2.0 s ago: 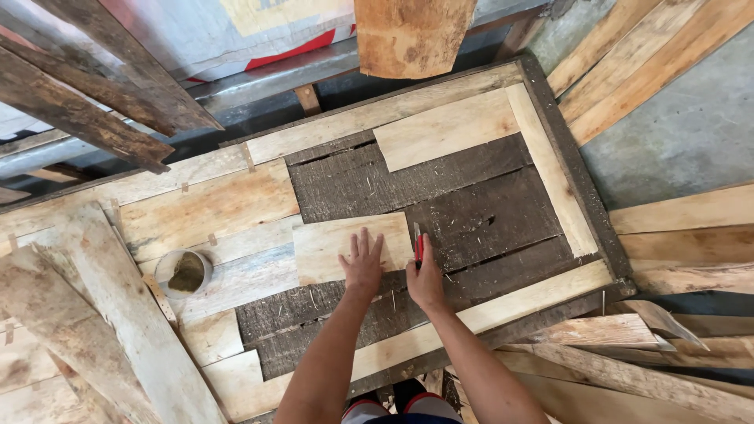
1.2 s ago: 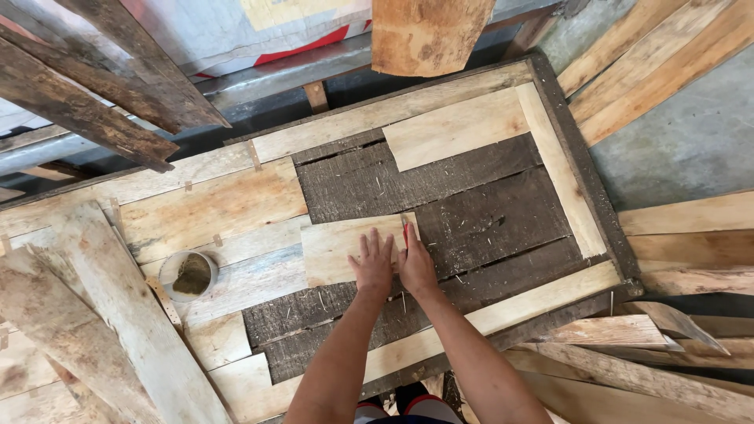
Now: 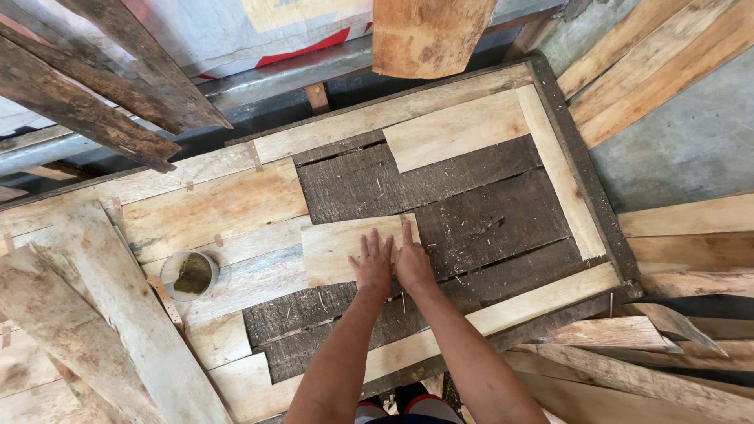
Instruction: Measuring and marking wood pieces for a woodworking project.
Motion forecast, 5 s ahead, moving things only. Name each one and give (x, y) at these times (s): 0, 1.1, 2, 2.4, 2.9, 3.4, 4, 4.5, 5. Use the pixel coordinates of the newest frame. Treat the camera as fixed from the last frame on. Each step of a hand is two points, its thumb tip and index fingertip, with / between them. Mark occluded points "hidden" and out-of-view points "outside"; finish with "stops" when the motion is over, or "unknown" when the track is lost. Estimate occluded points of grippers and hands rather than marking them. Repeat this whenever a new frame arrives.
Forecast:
red utility knife: (404, 231) (404, 234) (407, 238) (407, 245) (409, 255) (411, 268) (413, 285) (422, 300) (407, 235)
right hand: (396, 249)/(411, 219) (401, 252)/(410, 219) (401, 260)/(408, 222) (404, 267)/(412, 233) (405, 275)/(414, 241) (405, 290)/(416, 255) (406, 311)/(418, 273) (417, 316)/(433, 282) (406, 252)/(415, 223)

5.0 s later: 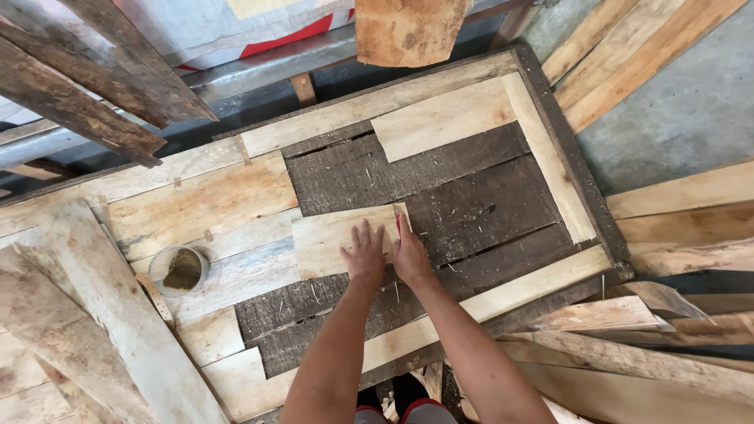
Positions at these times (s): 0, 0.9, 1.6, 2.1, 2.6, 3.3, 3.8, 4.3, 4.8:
red utility knife: (398, 225) (398, 224) (398, 224) (395, 221) (395, 225) (397, 250) (407, 283) (408, 242) (398, 226)
right hand: (398, 242)/(406, 213) (394, 239)/(404, 211) (393, 240)/(404, 211) (383, 236)/(400, 208) (387, 239)/(400, 213) (395, 267)/(402, 236) (401, 307)/(413, 271) (406, 259)/(416, 229) (396, 241)/(403, 210)

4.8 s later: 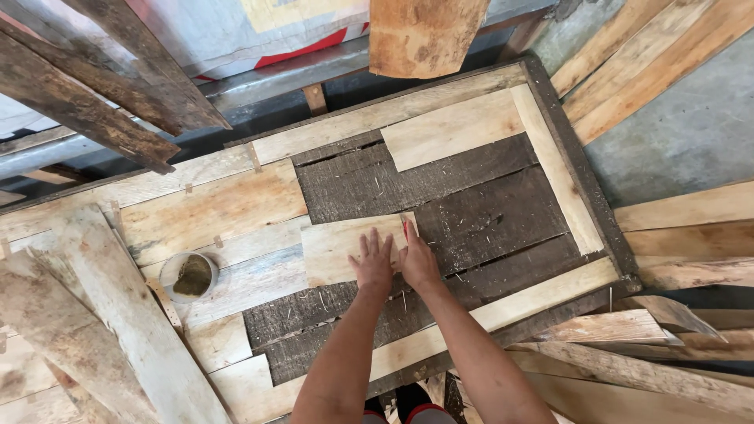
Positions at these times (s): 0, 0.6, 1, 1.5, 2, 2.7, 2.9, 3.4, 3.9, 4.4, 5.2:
red utility knife: (406, 233) (404, 231) (404, 232) (407, 248) (411, 271) (420, 295) (421, 285) (412, 269) (410, 269) (409, 275) (416, 298)
right hand: (404, 248)/(411, 217) (401, 248)/(410, 217) (401, 250)/(410, 219) (401, 269)/(413, 237) (407, 293)/(416, 258) (415, 320)/(427, 284) (419, 306)/(429, 269) (410, 285)/(417, 254) (406, 290)/(415, 255) (404, 300)/(415, 264) (412, 319)/(422, 280)

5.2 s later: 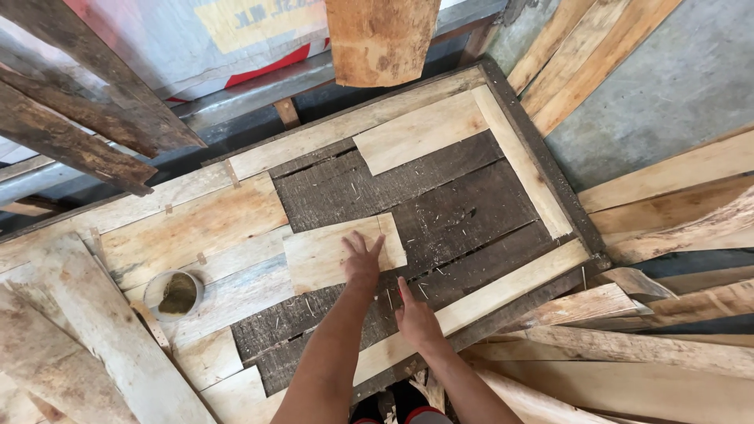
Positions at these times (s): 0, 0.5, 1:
red utility knife: (401, 291) (395, 268) (394, 269)
right hand: (398, 312)/(406, 274) (396, 283)/(400, 253) (394, 285)/(398, 254)

